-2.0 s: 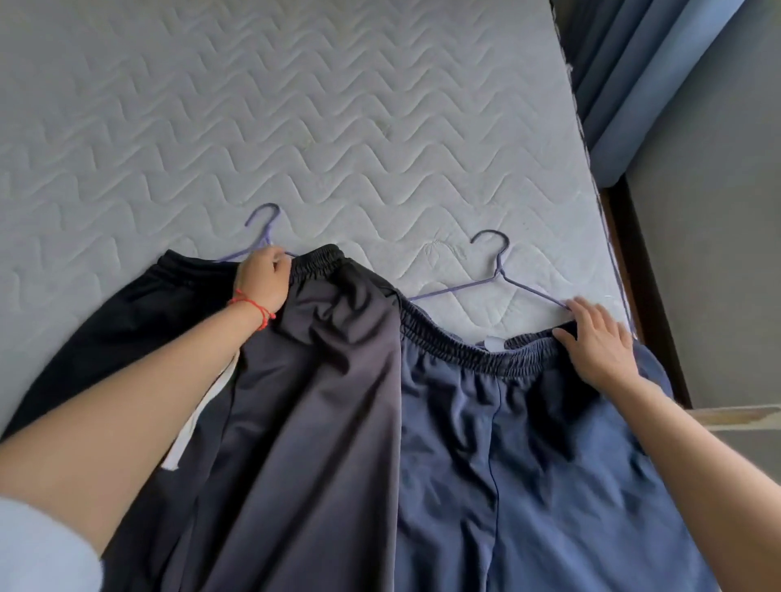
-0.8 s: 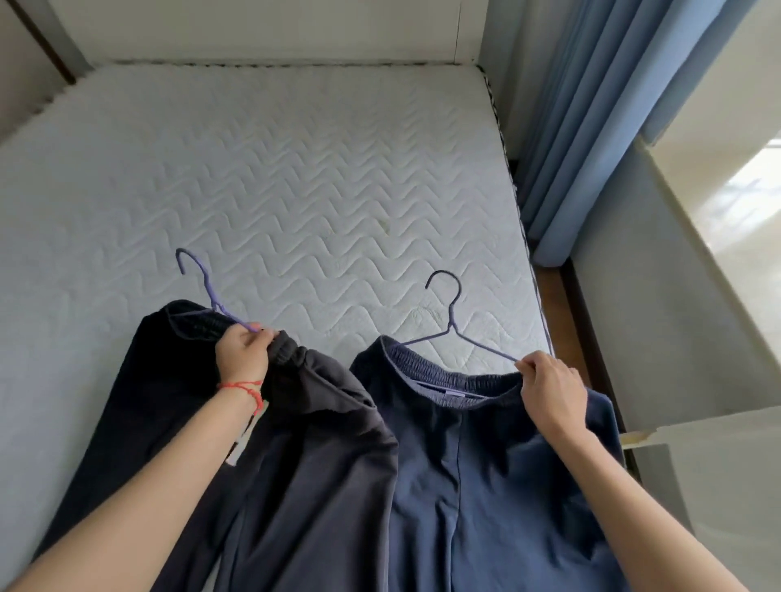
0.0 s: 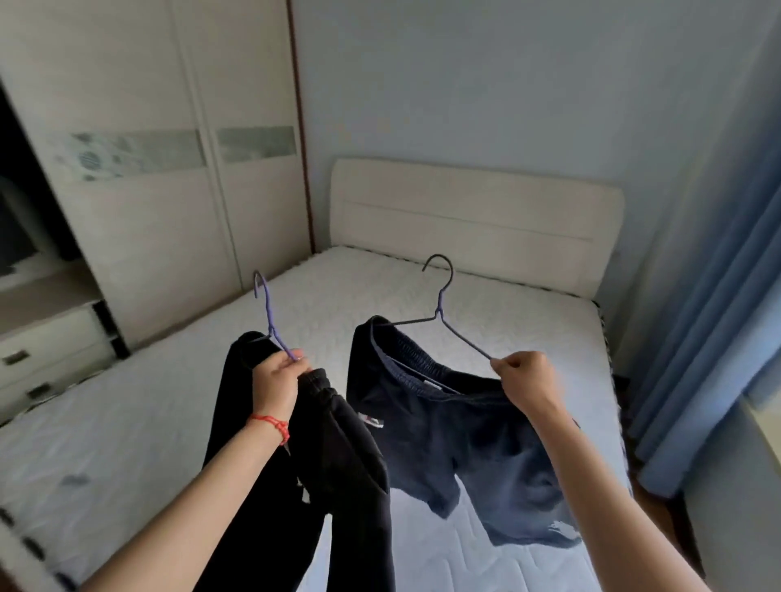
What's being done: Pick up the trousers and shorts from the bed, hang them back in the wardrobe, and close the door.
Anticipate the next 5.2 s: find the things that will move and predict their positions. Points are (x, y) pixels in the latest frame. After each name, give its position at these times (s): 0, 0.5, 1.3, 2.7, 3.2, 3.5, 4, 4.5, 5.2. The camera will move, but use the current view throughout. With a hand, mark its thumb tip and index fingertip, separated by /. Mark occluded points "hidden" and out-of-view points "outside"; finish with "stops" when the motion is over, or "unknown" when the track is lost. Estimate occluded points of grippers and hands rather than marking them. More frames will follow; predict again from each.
black trousers on purple hanger: (299, 482) outside outside outside outside outside outside outside outside
navy shorts on purple hanger: (458, 433) (204, 459) outside outside outside outside outside outside outside
left hand: (306, 361)/(304, 350) outside outside outside outside outside outside outside outside
right hand: (491, 358)/(494, 376) (201, 392)/(199, 399) outside outside outside outside outside outside outside

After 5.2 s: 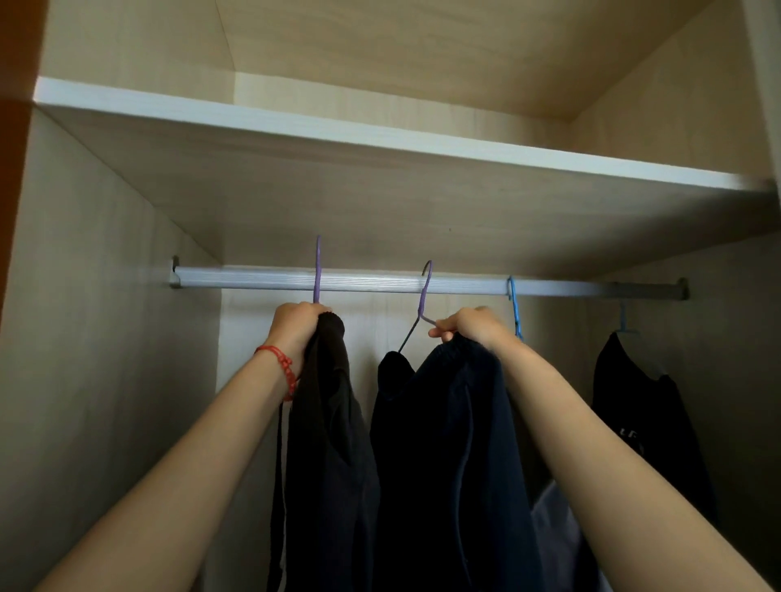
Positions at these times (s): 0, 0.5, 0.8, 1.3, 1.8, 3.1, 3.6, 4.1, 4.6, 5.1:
black trousers on purple hanger: (330, 464) (321, 461) (316, 475) (326, 479) (319, 479) (268, 486) (280, 487) (293, 506) (299, 511) (287, 576)
navy shorts on purple hanger: (451, 470) (469, 480) (472, 480) (438, 482) (457, 484) (418, 498) (444, 505) (437, 569) stops
left hand: (337, 312)/(332, 316) (326, 312)/(324, 314) (330, 340)/(323, 343) (336, 345)/(331, 348) (333, 345)/(328, 347) (288, 342)/(280, 349) (293, 338)/(285, 345) (323, 345)/(317, 344) (333, 355)/(311, 340) (343, 405)/(323, 371)
right hand: (439, 328)/(433, 335) (444, 355)/(444, 355) (445, 355)/(453, 355) (431, 361)/(423, 370) (444, 359)/(438, 369) (417, 363)/(416, 374) (425, 364)/(420, 384) (668, 324)/(651, 302) outside outside

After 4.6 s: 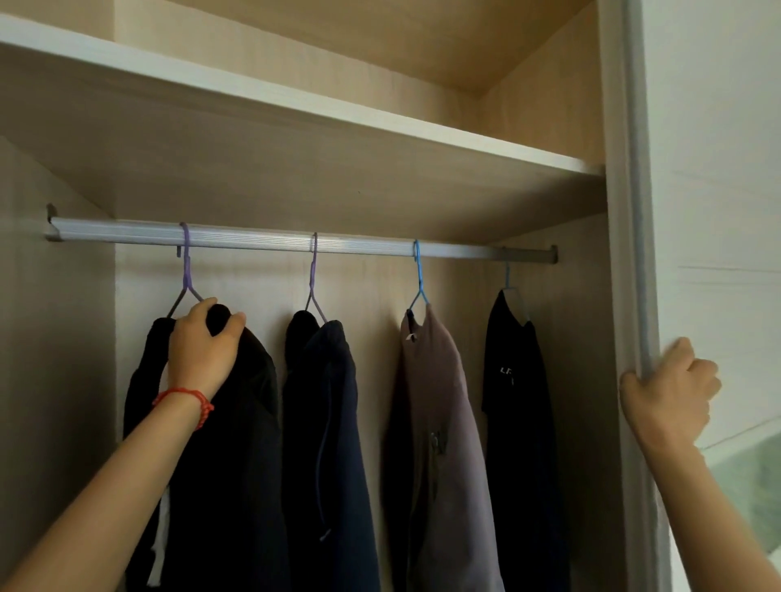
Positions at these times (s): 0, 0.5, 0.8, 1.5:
black trousers on purple hanger: (214, 458) (202, 513) stops
white sliding wardrobe door: (708, 311) (691, 319) (655, 360) (277, 515)
left hand: (241, 309)/(217, 296) (249, 353)/(229, 323) (240, 377)/(228, 326) outside
right hand: (630, 380)/(672, 357) (591, 389)/(642, 361) (501, 398)/(569, 370) (164, 469)/(266, 412)

